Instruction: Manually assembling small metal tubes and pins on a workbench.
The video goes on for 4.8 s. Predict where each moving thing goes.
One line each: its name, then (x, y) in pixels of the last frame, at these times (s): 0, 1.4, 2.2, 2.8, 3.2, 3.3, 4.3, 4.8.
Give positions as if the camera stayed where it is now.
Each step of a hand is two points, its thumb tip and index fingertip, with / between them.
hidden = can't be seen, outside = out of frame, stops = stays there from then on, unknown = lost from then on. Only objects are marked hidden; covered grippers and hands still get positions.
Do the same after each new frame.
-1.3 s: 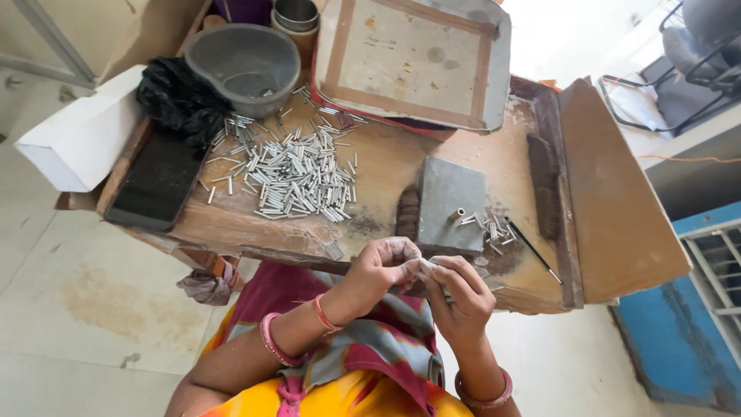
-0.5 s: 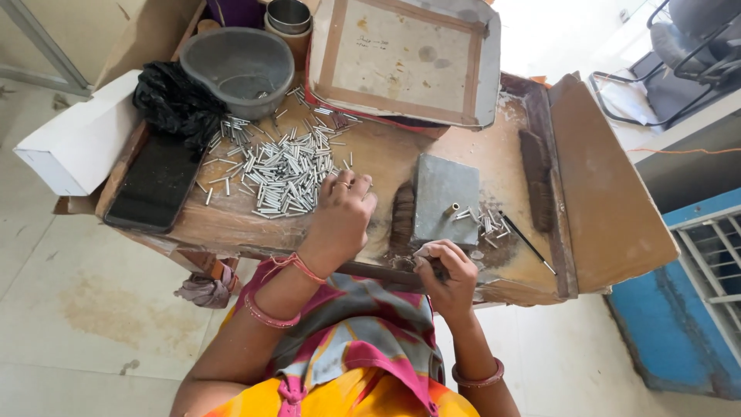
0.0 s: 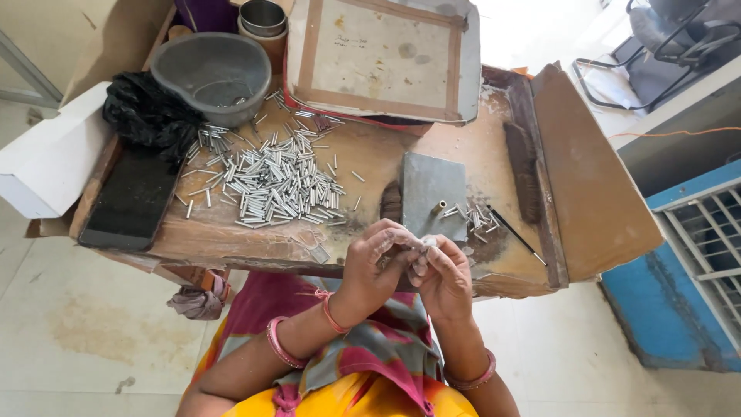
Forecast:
small silver metal tube: (421, 246) (425, 269) (427, 276) (427, 276) (431, 283) (434, 282) (428, 275) (427, 279)
left hand: (407, 252)/(414, 243) (420, 274)/(413, 271) (422, 277)/(415, 276) (424, 282)/(415, 278) (425, 286)/(416, 283) (423, 284)/(415, 286) (424, 279)/(414, 278) (424, 279)/(410, 279)
right hand: (433, 250)/(428, 250) (439, 274)/(438, 268) (440, 280)/(439, 270) (432, 283)/(439, 274) (432, 285)/(440, 281) (437, 283)/(444, 278) (428, 281)/(436, 272) (430, 280)/(436, 274)

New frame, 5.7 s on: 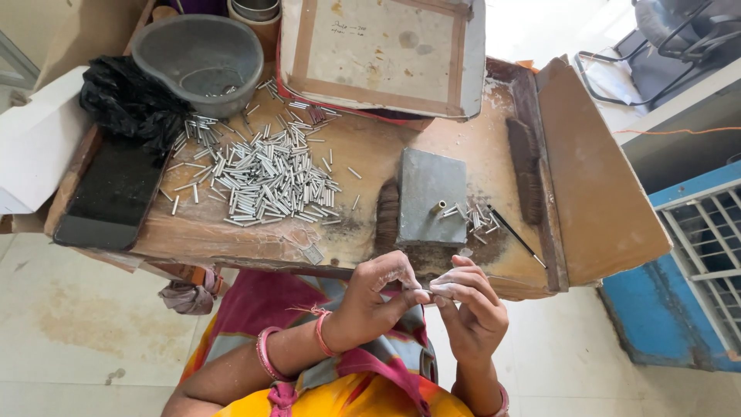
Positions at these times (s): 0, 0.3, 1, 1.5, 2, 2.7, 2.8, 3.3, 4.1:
small silver metal tube: (423, 291) (426, 294) (448, 257) hidden hidden hidden hidden hidden hidden
small silver metal tube: hidden hidden hidden hidden hidden hidden hidden (395, 260) (359, 219)
left hand: (427, 295)/(410, 289) (428, 298)/(410, 292) (410, 293)/(417, 236) (395, 221)/(392, 193) (376, 218)/(379, 202) (374, 228)/(376, 217) (384, 242)/(391, 214) (390, 245)/(391, 240) (346, 227)/(349, 220)
right hand: (431, 292)/(438, 289) (429, 295)/(436, 290) (459, 260)/(463, 258) (475, 236)/(480, 233) (386, 231)/(384, 216) (404, 228)/(405, 222) (414, 237)/(413, 233) (400, 284)/(401, 275) (401, 248)/(400, 236)

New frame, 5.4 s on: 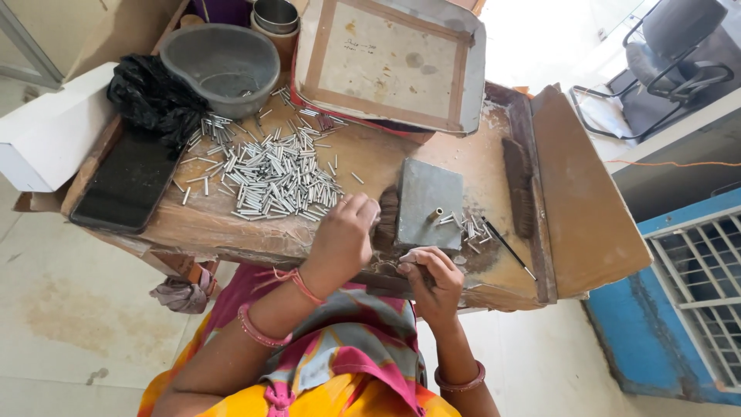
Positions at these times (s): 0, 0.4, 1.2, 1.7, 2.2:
small silver metal tube: hidden (420, 261) (426, 287) stops
left hand: (365, 227)/(373, 216) (411, 265)/(417, 257) (408, 305)/(425, 291) (422, 295)/(413, 289) (421, 290)/(412, 284)
right hand: (406, 262)/(407, 258) (433, 267)/(427, 264) (429, 305)/(429, 295) (446, 299)/(446, 296) (443, 289)/(442, 285)

